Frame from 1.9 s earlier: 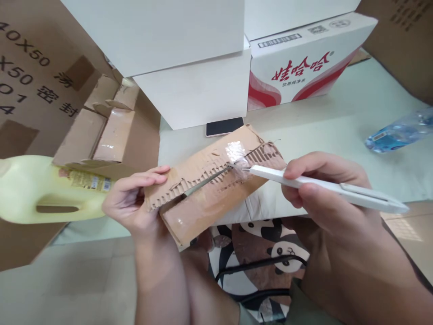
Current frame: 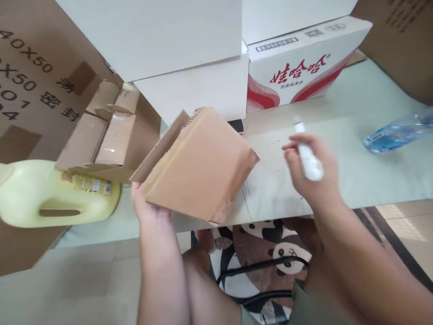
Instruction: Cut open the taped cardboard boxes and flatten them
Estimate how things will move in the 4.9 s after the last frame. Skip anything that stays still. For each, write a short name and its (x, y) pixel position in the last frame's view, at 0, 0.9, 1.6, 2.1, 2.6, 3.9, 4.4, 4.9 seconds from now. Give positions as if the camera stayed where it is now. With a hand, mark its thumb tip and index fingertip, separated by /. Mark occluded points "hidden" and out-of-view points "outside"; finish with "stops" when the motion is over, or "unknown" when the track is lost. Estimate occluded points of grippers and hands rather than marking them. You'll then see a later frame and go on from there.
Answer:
small taped cardboard box: hidden (215, 150) (206, 157) (208, 157) stops
white utility knife: (306, 152) (267, 167) stops
right hand: (286, 152)/(288, 141) (243, 194)/(237, 166) (242, 193)/(235, 170) (246, 188)/(242, 184) (245, 189)/(242, 190) (242, 192)/(242, 193) stops

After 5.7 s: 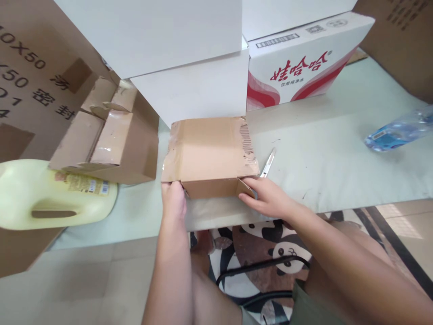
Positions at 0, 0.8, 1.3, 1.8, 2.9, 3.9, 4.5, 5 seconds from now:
right hand: (241, 194)/(245, 196) (240, 195)/(244, 196) (240, 196)/(245, 197) (239, 197)/(244, 198) (239, 198)/(239, 196) (243, 193)/(246, 196) (245, 185)/(243, 182) (242, 189)/(244, 191)

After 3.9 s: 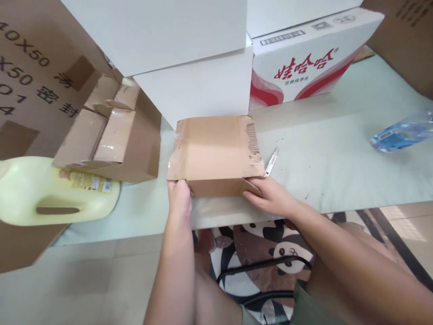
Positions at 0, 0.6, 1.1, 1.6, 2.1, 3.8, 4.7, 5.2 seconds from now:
small taped cardboard box: (216, 154) (215, 151) (215, 151) (216, 153) (216, 154) (215, 171) (220, 166) (229, 177)
right hand: (245, 192)/(248, 196) (247, 185)/(245, 182) (244, 188)/(246, 191) (241, 193)/(238, 193) (238, 195)/(232, 189) (267, 165)/(267, 161) (263, 169)/(264, 176) (277, 171)/(271, 167)

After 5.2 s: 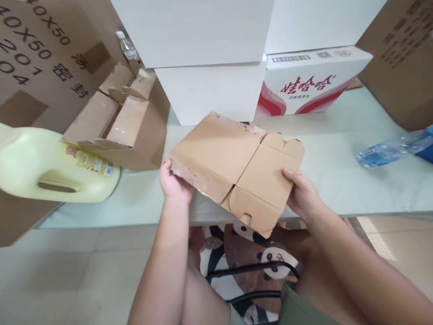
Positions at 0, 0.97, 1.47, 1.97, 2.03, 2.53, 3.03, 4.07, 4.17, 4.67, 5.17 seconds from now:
small taped cardboard box: (235, 172) (322, 135) (337, 112) (351, 88) stops
open cardboard box with notched flaps: (120, 129) (120, 129) (120, 129) (120, 129) (120, 129) (120, 129) (125, 134) (220, 184) (221, 179) (225, 172) (230, 171)
left hand: (170, 159)/(180, 154) (161, 165)/(170, 167) (162, 164)/(170, 168) (170, 161)/(180, 163) (169, 160)/(179, 162) (154, 167)/(162, 170) (132, 177)/(137, 181) (160, 153)/(178, 150) (161, 156)/(177, 154) (171, 158)/(186, 165) (164, 159)/(184, 166)
right hand: (280, 169)/(273, 167) (319, 156)/(323, 157) unknown

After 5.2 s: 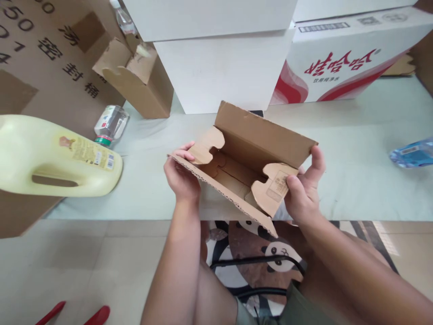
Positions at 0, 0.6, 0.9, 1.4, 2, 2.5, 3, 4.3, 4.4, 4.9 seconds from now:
left hand: (168, 153)/(190, 162) (171, 152)/(190, 163) (171, 152)/(190, 163) (173, 152)/(188, 163) stops
right hand: (285, 177)/(313, 147) (288, 174)/(275, 173) (288, 174)/(273, 171) (288, 174)/(272, 171) (290, 174)/(270, 171) (290, 176)/(272, 171) (291, 177)/(269, 174) stops

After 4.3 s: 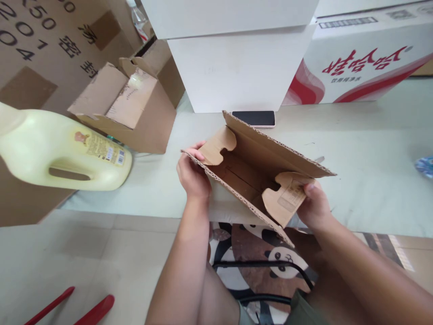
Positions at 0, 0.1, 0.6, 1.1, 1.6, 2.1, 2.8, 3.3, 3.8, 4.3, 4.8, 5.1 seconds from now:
left hand: (186, 151)/(199, 163) (184, 151)/(199, 163) (185, 150)/(199, 163) (185, 151)/(200, 163) (198, 150)/(202, 150) (190, 152)/(204, 152) stops
right hand: (304, 182)/(281, 180) (303, 182)/(281, 181) (303, 182)/(280, 180) (304, 183)/(280, 181) (305, 182)/(283, 180) (305, 182)/(283, 180) (303, 180)/(281, 170) stops

